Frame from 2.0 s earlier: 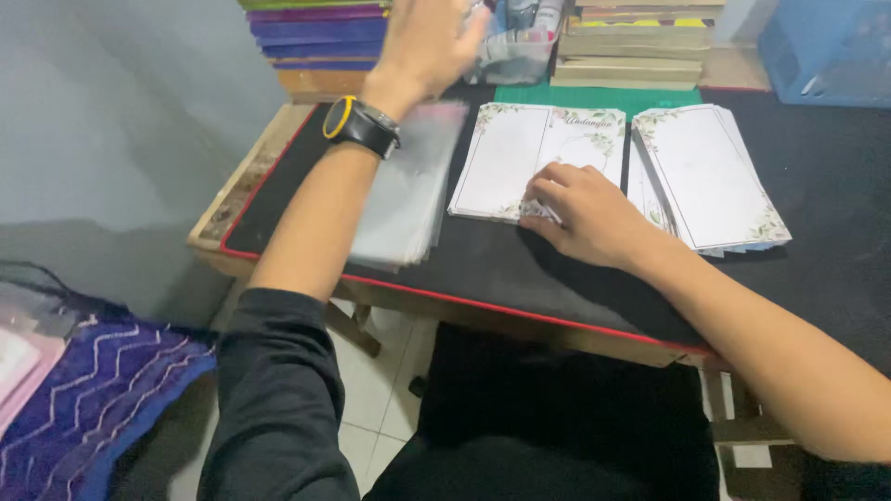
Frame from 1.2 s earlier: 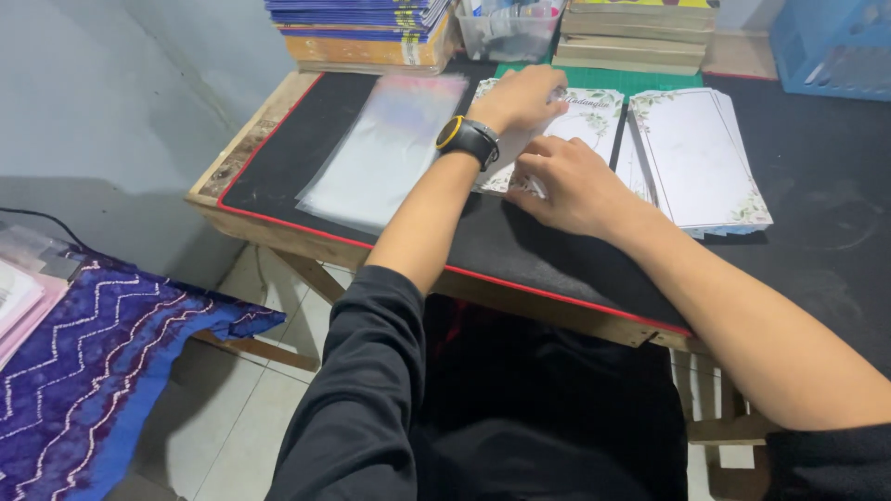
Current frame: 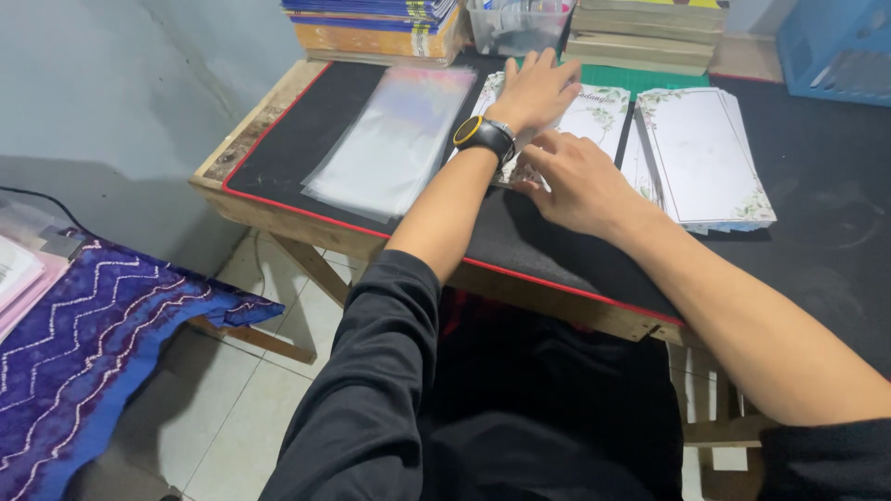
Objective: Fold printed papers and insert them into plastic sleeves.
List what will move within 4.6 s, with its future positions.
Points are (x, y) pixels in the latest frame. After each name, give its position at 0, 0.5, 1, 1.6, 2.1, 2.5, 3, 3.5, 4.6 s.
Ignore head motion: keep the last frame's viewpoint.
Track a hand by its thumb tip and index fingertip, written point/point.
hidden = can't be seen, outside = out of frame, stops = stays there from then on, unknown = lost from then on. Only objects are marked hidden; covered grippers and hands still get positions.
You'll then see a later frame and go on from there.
floral invitation card: (704, 156) (703, 183) (709, 166) (641, 87) (630, 72) (635, 24) (634, 22) (577, 84) (529, 140)
left hand: (577, 84)/(571, 88) (565, 69)/(564, 67) (569, 78)/(568, 77) (624, 39)/outside (562, 33)/(571, 41) (538, 55)/(539, 44) (549, 35)/outside (555, 7)/outside (543, 118)/(517, 80)
right hand: (520, 183)/(524, 170) (630, 165)/(697, 120) (658, 159)/(718, 105) (609, 84)/(634, 43) (703, 45)/(714, 46) (737, 74)/(685, 19) (624, 46)/(614, 31) (659, 39)/(668, 16) (547, 158)/(552, 140)

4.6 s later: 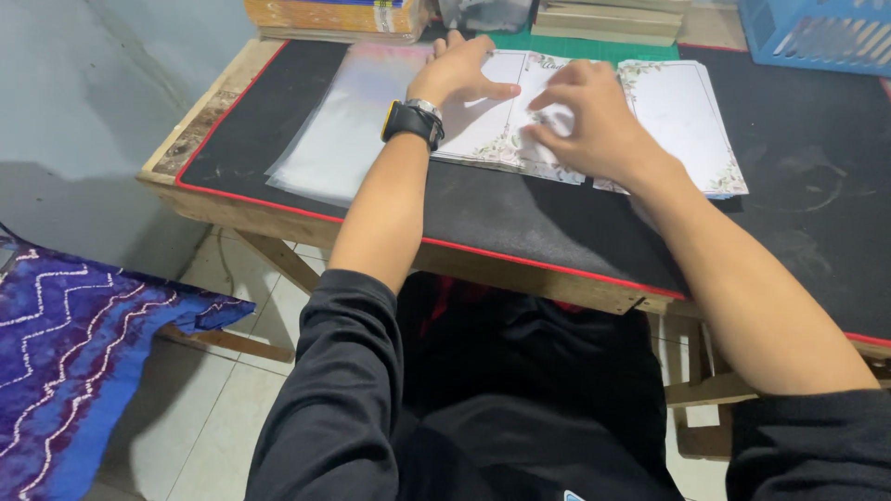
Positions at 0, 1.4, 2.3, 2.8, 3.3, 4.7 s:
floral invitation card: (512, 114) (544, 117) stops
floral invitation card: (682, 125) (682, 125) (707, 78) (711, 27) outside (527, 35)
left hand: (518, 93)/(488, 54) (529, 27)/(520, 22) (586, 47)/(592, 33) (598, 12)/outside outside outside
right hand: (526, 135)/(530, 116) (596, 84)/(629, 60) (654, 62)/(703, 4) outside outside (607, 53)/(606, 17)

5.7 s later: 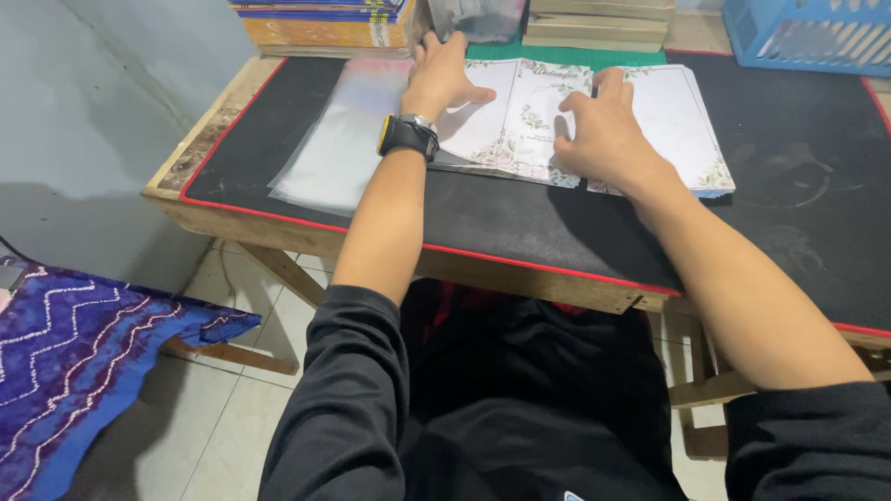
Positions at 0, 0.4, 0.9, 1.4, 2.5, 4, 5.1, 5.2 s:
floral invitation card: (512, 120) (511, 105) (527, 99) (535, 100) (515, 126) stops
floral invitation card: (671, 129) (671, 129) (671, 129) (671, 129) (665, 132) (642, 8) (584, 17) (565, 23)
left hand: (493, 98)/(462, 55) (493, 110)/(481, 68) (529, 67)/(533, 65) (527, 71)/(532, 64) (526, 71)/(531, 73) outside outside outside
right hand: (558, 134)/(559, 116) (492, 175)/(499, 161) (490, 167)/(502, 157) (491, 174)/(503, 154) (611, 123)/(700, 65) (705, 40)/outside (618, 19)/outside (634, 7)/outside

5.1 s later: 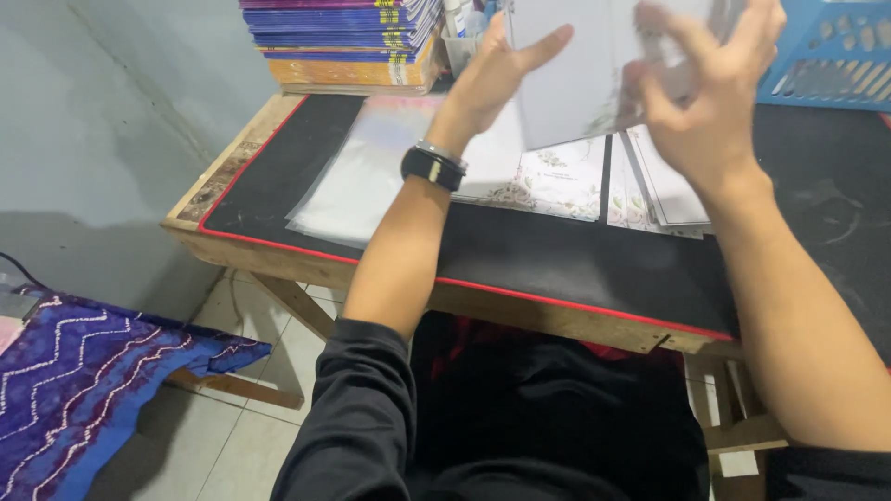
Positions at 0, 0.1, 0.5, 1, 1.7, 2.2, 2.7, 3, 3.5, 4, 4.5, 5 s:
floral invitation card: (606, 67) (586, 71) (541, 114) (528, 152) (531, 146) (531, 147) (531, 147) (529, 158) (536, 161) stops
floral invitation card: (675, 188) (675, 188) (675, 188) (675, 188) (675, 188) (675, 188) (675, 188) (675, 188) (681, 171) (673, 173) (674, 167) (671, 155)
left hand: (567, 33)/(549, 13) (552, 37)/(539, 21) (520, 102)/(486, 41) (519, 119)/(515, 86) (539, 124)/(542, 105) (537, 127)/(547, 112) (544, 115)/(546, 112) (547, 119)/(549, 110) (548, 119)/(549, 112) (545, 116)/(548, 109) (554, 115)/(554, 110) (555, 124)/(554, 112)
right hand: (635, 67)/(644, 19) (650, 56)/(661, 9) (576, 152)/(587, 118) (566, 180)/(562, 165) (507, 207)/(517, 200) (506, 206)/(516, 199) (507, 200)/(518, 197) (545, 165)/(551, 157) (629, 146)/(678, 113) (616, 166)/(661, 121) (623, 148)/(658, 132) (696, 128)/(683, 135)

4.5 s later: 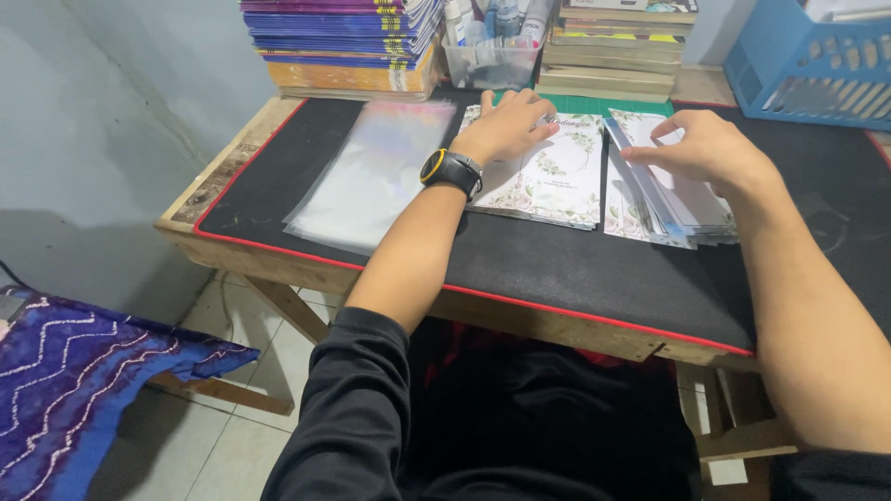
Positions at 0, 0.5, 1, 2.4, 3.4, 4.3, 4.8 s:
floral invitation card: (675, 178) (672, 166) (648, 49) (630, 51) (546, 96) (527, 138) (522, 154)
left hand: (554, 124)/(553, 119) (554, 133)/(553, 121) (552, 31)/(615, 75) (594, 129)/(608, 48) (526, 44)/(475, 29) (519, 145)/(492, 70) (531, 117)/(534, 89)
right hand: (622, 158)/(656, 143) (694, 140)/(680, 147) (702, 66)/(679, 50) (590, 118)/(581, 84) (605, 110)/(612, 54) (563, 180)/(575, 142) (514, 206)/(527, 187)

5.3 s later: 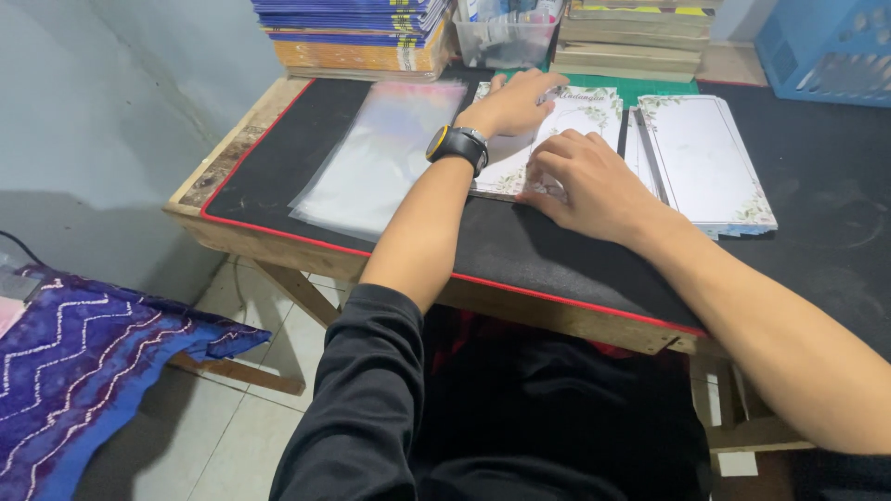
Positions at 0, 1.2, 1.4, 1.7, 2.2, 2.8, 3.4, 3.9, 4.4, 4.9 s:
floral invitation card: (706, 160) (706, 160) (706, 160) (706, 160) (706, 160) (704, 176) (709, 162) (710, 158) (670, 95) (680, 81)
left hand: (548, 101)/(567, 83) (551, 106)/(570, 100) (554, 105)/(571, 101) (551, 104)/(569, 103) (554, 107)/(570, 101) (558, 108)/(571, 103) (557, 108)/(571, 103) (557, 108)/(572, 104) (632, 60)/(649, 65) (608, 25)/(626, 60)
right hand: (517, 199)/(535, 184) (516, 199)/(529, 189) (516, 199)/(530, 188) (514, 199)/(528, 187) (533, 172)/(541, 155) (646, 152)/(715, 96) (661, 140)/(714, 87) (670, 135)/(714, 86) (665, 60)/(690, 15) (751, 23)/(754, 45)

